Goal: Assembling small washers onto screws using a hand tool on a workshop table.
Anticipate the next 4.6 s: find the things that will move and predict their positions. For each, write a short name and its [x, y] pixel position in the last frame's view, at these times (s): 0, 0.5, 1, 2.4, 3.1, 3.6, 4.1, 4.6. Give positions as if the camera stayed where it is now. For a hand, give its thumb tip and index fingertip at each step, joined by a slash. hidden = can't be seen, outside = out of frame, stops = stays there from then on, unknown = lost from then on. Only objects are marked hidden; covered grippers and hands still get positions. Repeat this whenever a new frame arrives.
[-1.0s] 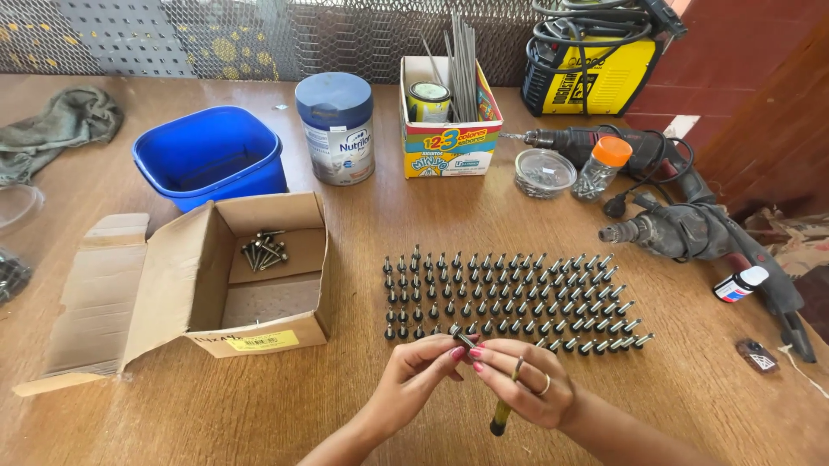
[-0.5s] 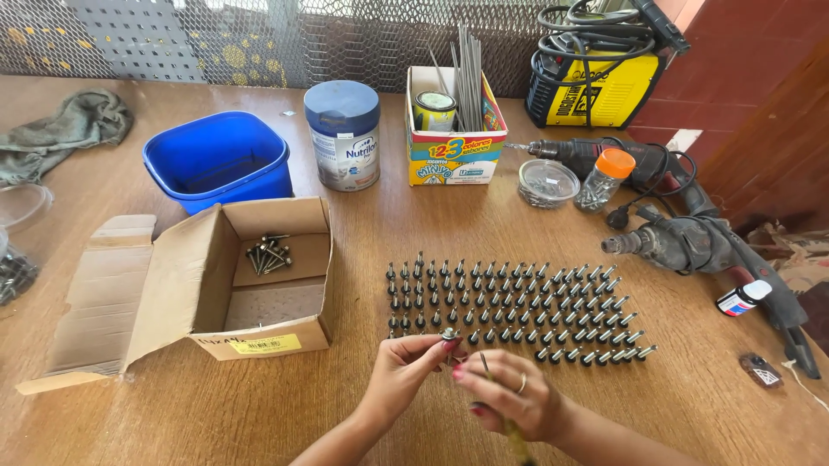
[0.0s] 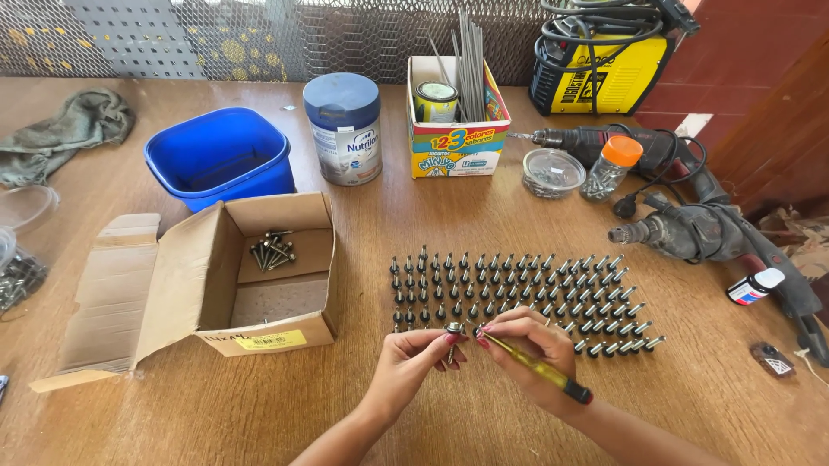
yellow screwdriver with black cap: [534, 364] [538, 377] [537, 382] [533, 384] stops
metal screw with black washer: [453, 335] [461, 347] stops
left hand: [454, 338]/[467, 341] [461, 352]/[472, 357] [463, 351]/[473, 358] [464, 352]/[471, 355] [466, 355]/[471, 359] [466, 359]/[468, 363] stops
right hand: [486, 345]/[487, 335] [483, 366]/[494, 362] [480, 368]/[491, 363] [477, 367]/[487, 362] [475, 368]/[486, 364] [472, 370]/[484, 365] [475, 371]/[486, 369] [476, 369]/[485, 361]

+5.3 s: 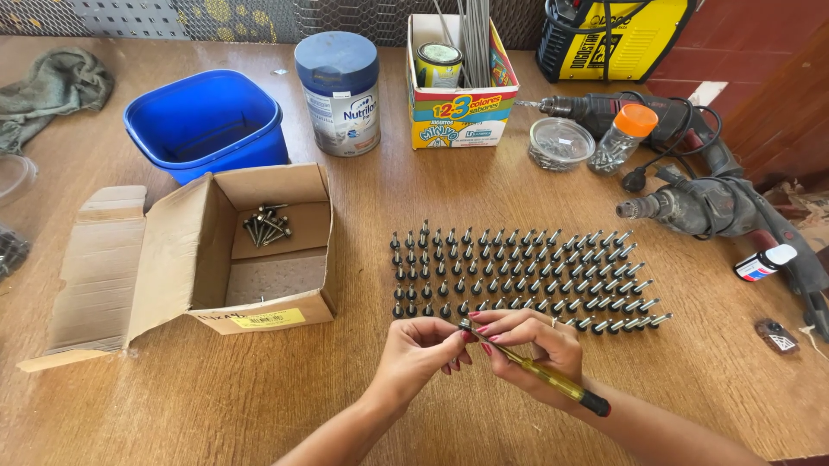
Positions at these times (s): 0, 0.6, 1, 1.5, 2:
yellow screwdriver with black cap: [538, 370] [535, 370] [530, 354] [513, 349] [550, 346]
metal screw with black washer: [464, 330] [465, 333] [435, 302] [447, 311] [460, 318]
left hand: [470, 335]/[470, 345] [474, 340]/[471, 349] [444, 309]/[444, 315] [453, 317]/[455, 318] [462, 324]/[467, 327]
right hand: [485, 352]/[495, 346] [479, 351]/[488, 348] [476, 343]/[476, 337] [466, 351]/[464, 345] [489, 335]/[491, 329]

